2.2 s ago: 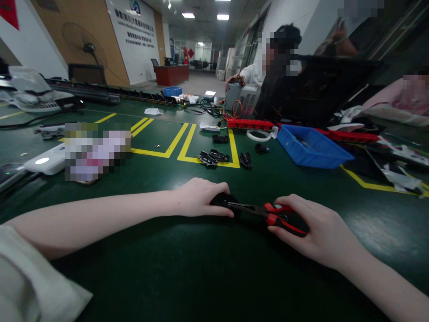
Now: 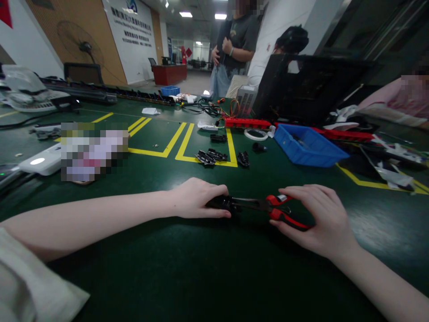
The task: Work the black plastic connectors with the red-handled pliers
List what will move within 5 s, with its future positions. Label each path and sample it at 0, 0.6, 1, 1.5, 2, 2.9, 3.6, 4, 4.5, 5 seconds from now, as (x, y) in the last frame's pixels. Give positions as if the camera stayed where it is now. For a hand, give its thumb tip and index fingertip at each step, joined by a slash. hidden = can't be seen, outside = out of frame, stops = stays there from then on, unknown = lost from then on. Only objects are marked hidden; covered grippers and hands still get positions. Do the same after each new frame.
red-handled pliers: (272, 207) (271, 209) (265, 212) (267, 212) (264, 213) (266, 213) (265, 215) (266, 214) (269, 212) (270, 212)
left hand: (229, 216)/(224, 201) (224, 207)/(233, 192) (225, 210)/(233, 194) (226, 211)/(235, 193) (228, 210)/(233, 199) (226, 215)/(237, 199) (226, 216)/(241, 195) (227, 214)/(238, 203) (227, 215)/(231, 207) (226, 213)/(233, 207)
right hand: (274, 214)/(277, 192) (273, 214)/(279, 192) (268, 217)/(274, 198) (269, 218)/(275, 201) (267, 218)/(271, 201) (269, 222)/(272, 204) (268, 224)/(273, 206) (269, 223)/(273, 206) (272, 221)/(277, 200) (273, 219)/(278, 201)

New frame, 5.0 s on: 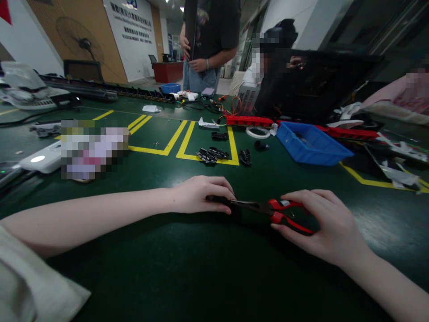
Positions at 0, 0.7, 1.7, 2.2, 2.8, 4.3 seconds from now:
red-handled pliers: (273, 211) (270, 211) (267, 210) (272, 209) (270, 208) (260, 207)
left hand: (228, 212)/(235, 206) (227, 212)/(228, 206) (227, 209)/(230, 203) (229, 207)/(230, 201) (229, 204)/(230, 197) (227, 205)/(231, 201)

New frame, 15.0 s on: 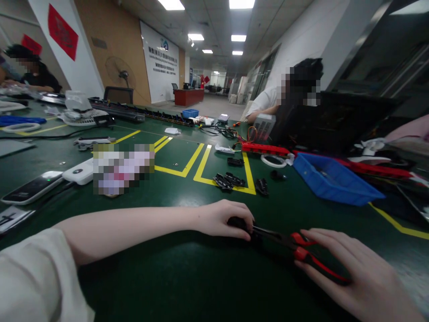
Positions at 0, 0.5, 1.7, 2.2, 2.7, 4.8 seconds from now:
red-handled pliers: (297, 247) (292, 247) (295, 258) (295, 258) (294, 258) (295, 249)
black plastic connector: (242, 225) (241, 224) (245, 238) (244, 237) stops
left hand: (249, 241)/(250, 234) (250, 240)/(251, 233) (254, 260)/(243, 233) stops
right hand: (303, 258)/(301, 233) (299, 260)/(297, 231) (306, 266)/(296, 243) (305, 265)/(298, 243) (303, 269)/(293, 245) (299, 260)/(295, 232)

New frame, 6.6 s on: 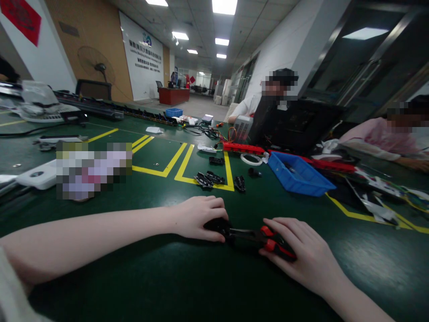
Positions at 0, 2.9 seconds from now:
left hand: (223, 241)/(226, 222) (100, 187)/(77, 154)

